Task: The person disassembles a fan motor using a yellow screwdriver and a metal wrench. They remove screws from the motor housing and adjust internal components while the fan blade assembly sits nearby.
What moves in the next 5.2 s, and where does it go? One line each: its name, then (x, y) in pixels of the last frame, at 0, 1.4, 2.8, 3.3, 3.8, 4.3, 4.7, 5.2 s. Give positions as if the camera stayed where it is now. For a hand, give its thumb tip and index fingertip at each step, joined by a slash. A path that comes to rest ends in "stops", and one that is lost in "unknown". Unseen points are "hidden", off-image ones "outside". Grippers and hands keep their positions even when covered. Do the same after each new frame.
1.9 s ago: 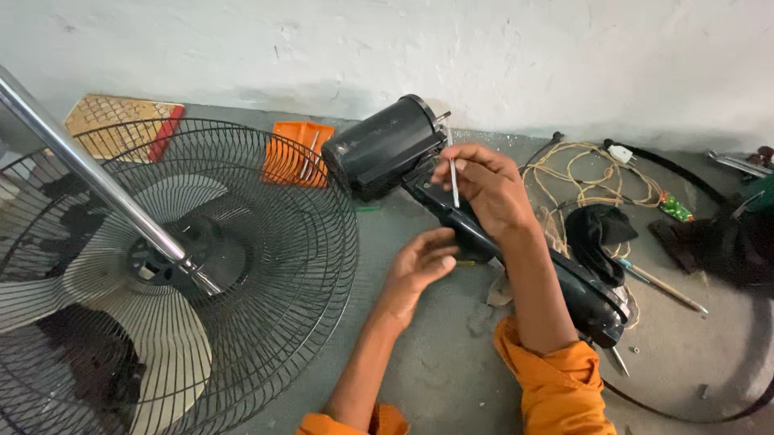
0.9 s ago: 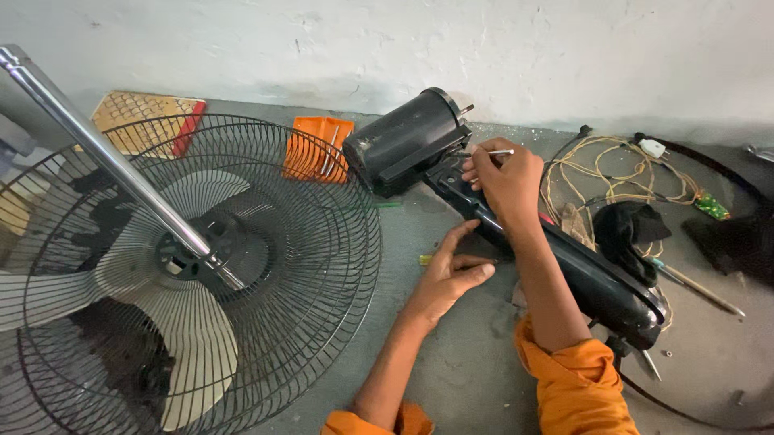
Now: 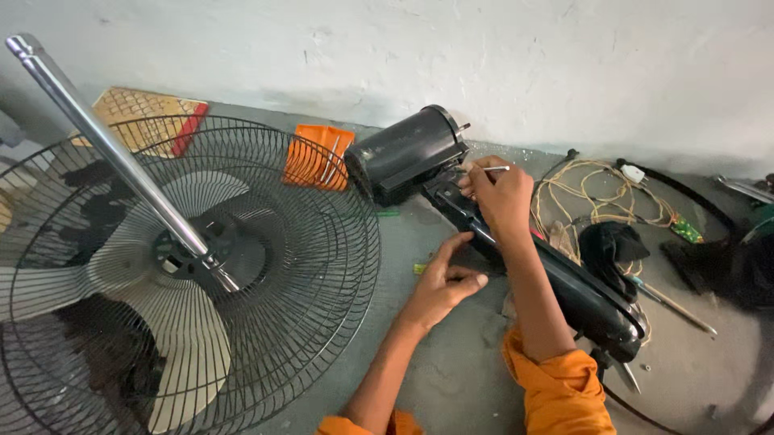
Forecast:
black fan motor with neck housing: (468, 214) (468, 214) (499, 247) (469, 330) (437, 347) (460, 373) (442, 300) (452, 296)
slim metal wrench: (480, 169) (642, 360) outside outside outside (611, 381) (578, 266) (551, 270)
left hand: (484, 279)/(468, 235) (475, 286)/(469, 269) (597, 364)/(597, 374) outside outside (474, 434)/(466, 411) (513, 203)/(498, 186) (503, 215)/(489, 191)
right hand: (469, 165)/(465, 170) (650, 374)/(647, 360) outside outside outside (597, 378)/(586, 376) (576, 258)/(560, 251) (548, 261)/(536, 259)

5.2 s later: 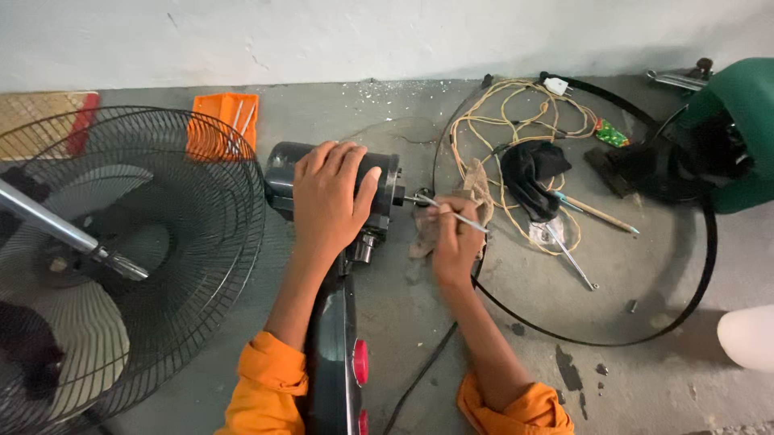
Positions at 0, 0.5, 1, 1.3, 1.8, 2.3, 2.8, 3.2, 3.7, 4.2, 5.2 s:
black fan motor with neck housing: (340, 263) (338, 270) (337, 274) (338, 270) (336, 268) (336, 271) (336, 272) (335, 275) (336, 274) (334, 275) (329, 276)
slim metal wrench: (452, 214) (449, 217) (449, 220) (447, 215) (440, 210) (433, 209) (443, 211) (450, 203) (449, 206) stops
right hand: (447, 207)/(438, 206) (443, 211)/(436, 213) (444, 211)/(437, 215) (443, 208)/(435, 211) (437, 205)/(431, 209) (428, 204)/(426, 208) (433, 203)/(432, 206) (435, 205)/(435, 195) (427, 207)/(444, 201) (434, 197)/(444, 198) (430, 200)/(439, 203)

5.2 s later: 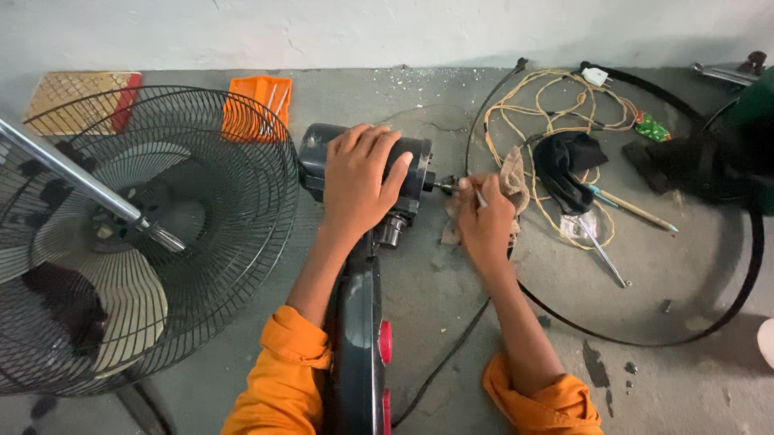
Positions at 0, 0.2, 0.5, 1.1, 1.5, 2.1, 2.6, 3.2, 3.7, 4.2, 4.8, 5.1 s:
slim metal wrench: (476, 190) (475, 191) (474, 193) (474, 189) (469, 191) (460, 192) (470, 192) (472, 191) (470, 198) (455, 217) (445, 221) (479, 211)
left hand: (406, 157)/(395, 134) (390, 152)/(391, 134) (365, 143)/(364, 133) (364, 141)/(363, 131) (365, 142)/(362, 132) (365, 141)/(362, 131) (370, 150)/(366, 139) (371, 153)/(368, 141) stops
right hand: (463, 182)/(471, 185) (459, 190)/(469, 184) (456, 194)/(466, 187) (466, 192)/(472, 181) (469, 202)/(465, 189) (450, 201)/(455, 187) (458, 193)/(466, 186) (459, 193)/(465, 188) (462, 192)/(456, 189) (450, 208)/(440, 201) (435, 215)/(435, 204) (469, 202)/(459, 205)

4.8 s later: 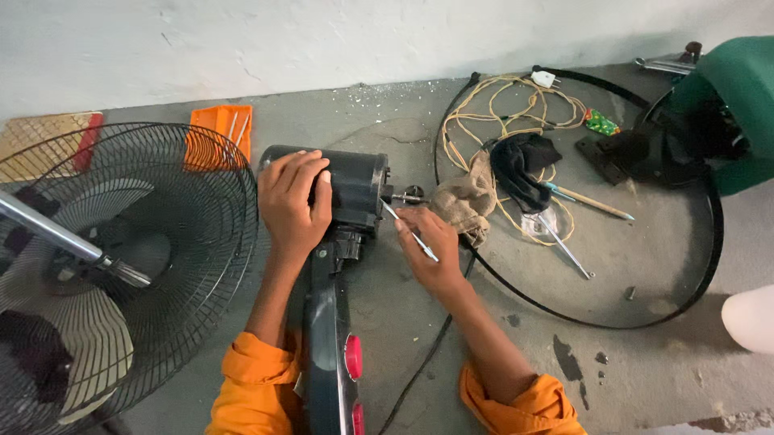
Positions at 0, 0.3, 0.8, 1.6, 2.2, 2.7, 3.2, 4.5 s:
slim metal wrench: (410, 231) (443, 218) (424, 228) (425, 227) (421, 229) (418, 227) (412, 225) (418, 219)
left hand: (325, 175)/(325, 165) (326, 175)/(326, 165) (326, 174)/(325, 164) (326, 174)/(325, 163) (326, 175)/(325, 165) (325, 176)/(324, 166) (324, 176)/(323, 165) (381, 233)/(374, 161)
right hand: (399, 226)/(399, 216) (432, 210)/(424, 214) (415, 232)/(411, 226) (412, 227)/(410, 225) (403, 226)/(402, 229) (401, 221)/(399, 227) (394, 217)/(397, 228) (408, 216)/(408, 208)

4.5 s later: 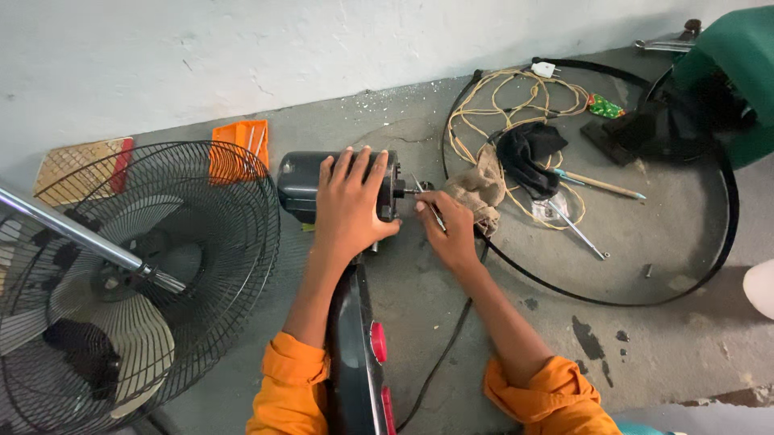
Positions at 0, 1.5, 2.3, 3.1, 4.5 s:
slim metal wrench: (431, 207) (428, 237) (404, 255) (403, 253) (398, 251)
left hand: (395, 223)/(383, 153) (400, 224)/(386, 152) (399, 226)/(384, 153) (399, 223)/(388, 205) (404, 225)/(386, 204)
right hand: (420, 204)/(420, 197) (421, 233)/(410, 226) (398, 256)/(392, 236) (399, 254)/(391, 233) (392, 254)/(390, 226)

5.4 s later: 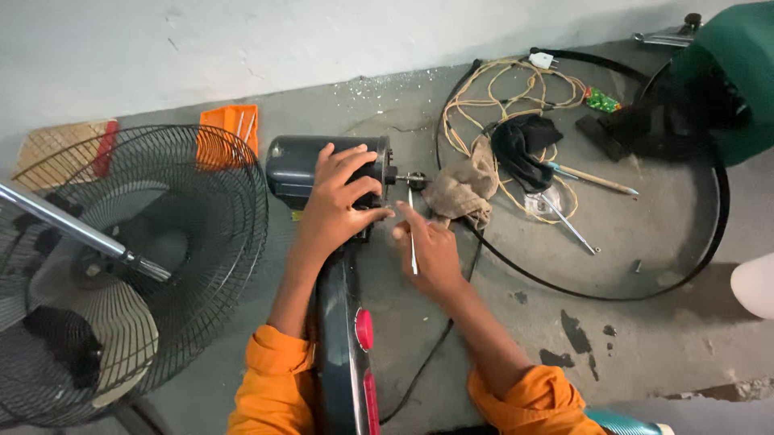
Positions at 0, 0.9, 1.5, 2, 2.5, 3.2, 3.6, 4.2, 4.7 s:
slim metal wrench: (412, 231) (422, 180) (417, 175) (407, 164) (397, 156) (416, 176) (425, 178) stops
left hand: (387, 214)/(372, 193) (392, 217)/(375, 182) (393, 218)/(377, 187) (389, 219)/(382, 173) (391, 218)/(377, 167) (380, 195)/(373, 174) (374, 187)/(370, 179) stops
right hand: (400, 230)/(404, 206) (411, 181)/(400, 187) (404, 181)/(396, 189) (389, 177)/(392, 189) (387, 173)/(392, 194) (403, 186)/(393, 188) (406, 182)/(399, 192) (389, 179)/(393, 186) (390, 182)/(397, 189)

